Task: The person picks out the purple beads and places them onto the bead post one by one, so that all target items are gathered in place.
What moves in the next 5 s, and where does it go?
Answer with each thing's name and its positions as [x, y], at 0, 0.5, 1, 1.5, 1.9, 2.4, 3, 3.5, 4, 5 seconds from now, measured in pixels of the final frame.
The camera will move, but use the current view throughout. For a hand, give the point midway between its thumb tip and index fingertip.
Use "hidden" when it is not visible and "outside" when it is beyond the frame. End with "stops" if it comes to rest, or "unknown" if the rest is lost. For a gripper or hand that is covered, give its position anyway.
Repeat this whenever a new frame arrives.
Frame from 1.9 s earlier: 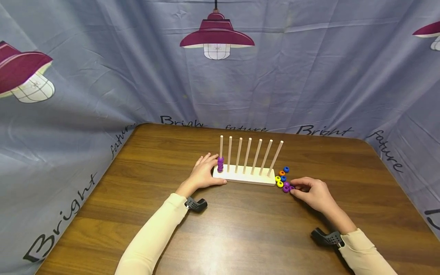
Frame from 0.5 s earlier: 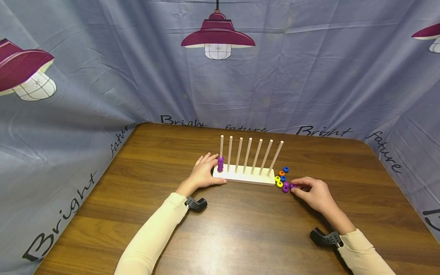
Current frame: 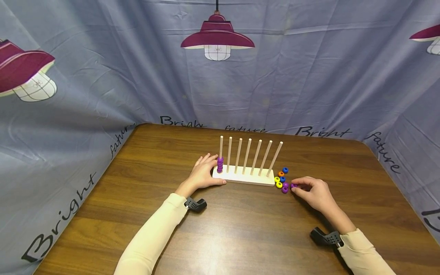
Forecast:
purple bead: [292, 186] [291, 185] [290, 175] [290, 156] [288, 144] [284, 134] [266, 130] [249, 128] [233, 130] [222, 134]
right hand: [298, 187] [297, 186] [294, 176] [294, 157] [292, 144] [287, 135] [269, 131] [253, 128] [237, 131] [226, 134]

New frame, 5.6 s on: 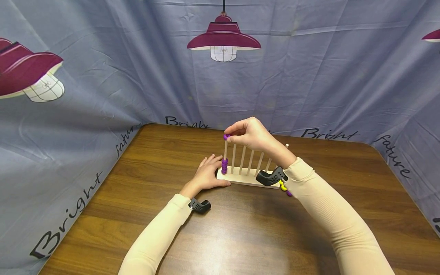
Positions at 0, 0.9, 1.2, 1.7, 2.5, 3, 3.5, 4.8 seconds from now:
purple bead: [226, 137] [225, 157] stops
right hand: [230, 138] [232, 137] [234, 135] [261, 131] [304, 157] [302, 177] [298, 185] [297, 185]

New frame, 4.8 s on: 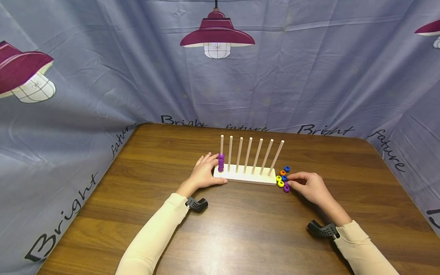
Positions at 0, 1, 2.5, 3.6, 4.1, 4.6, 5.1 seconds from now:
purple bead: [287, 184] [287, 183] [287, 170] [284, 132] [267, 125] [246, 125] [230, 127]
right hand: [293, 181] [292, 184] [292, 172] [287, 132] [270, 126] [249, 126] [234, 129]

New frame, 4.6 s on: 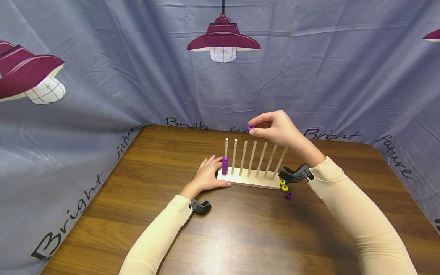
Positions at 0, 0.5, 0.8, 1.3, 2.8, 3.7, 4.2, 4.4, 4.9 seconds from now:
purple bead: [250, 128] [235, 130] [230, 132] [228, 136] [226, 155] stops
right hand: [254, 130] [239, 132] [235, 134] [231, 136] [231, 139] [258, 130] [294, 140] [300, 148] [300, 168]

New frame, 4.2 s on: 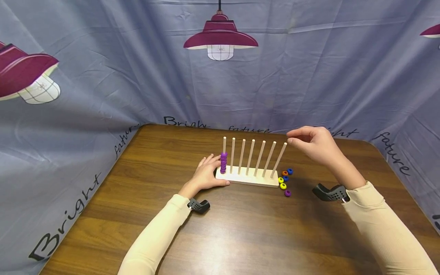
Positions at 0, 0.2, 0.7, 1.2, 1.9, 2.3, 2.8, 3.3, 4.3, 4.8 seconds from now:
purple bead: [287, 193] [287, 193] [287, 193] [287, 193] [287, 193] [287, 193] [287, 193] [288, 193] [294, 185] [295, 151]
right hand: [292, 138] [298, 146] [298, 167] [296, 181] [293, 192] [292, 193] [292, 194] [292, 194] [298, 185] [299, 153]

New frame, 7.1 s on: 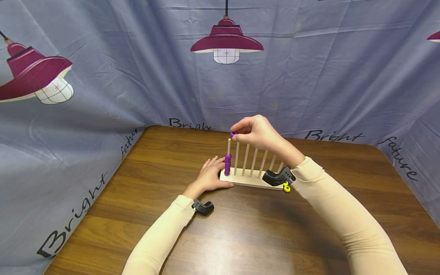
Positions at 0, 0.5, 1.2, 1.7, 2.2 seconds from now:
purple bead: [234, 134] [230, 137] [230, 141] [229, 151] [229, 153]
right hand: [237, 135] [234, 138] [233, 141] [233, 141] [247, 136]

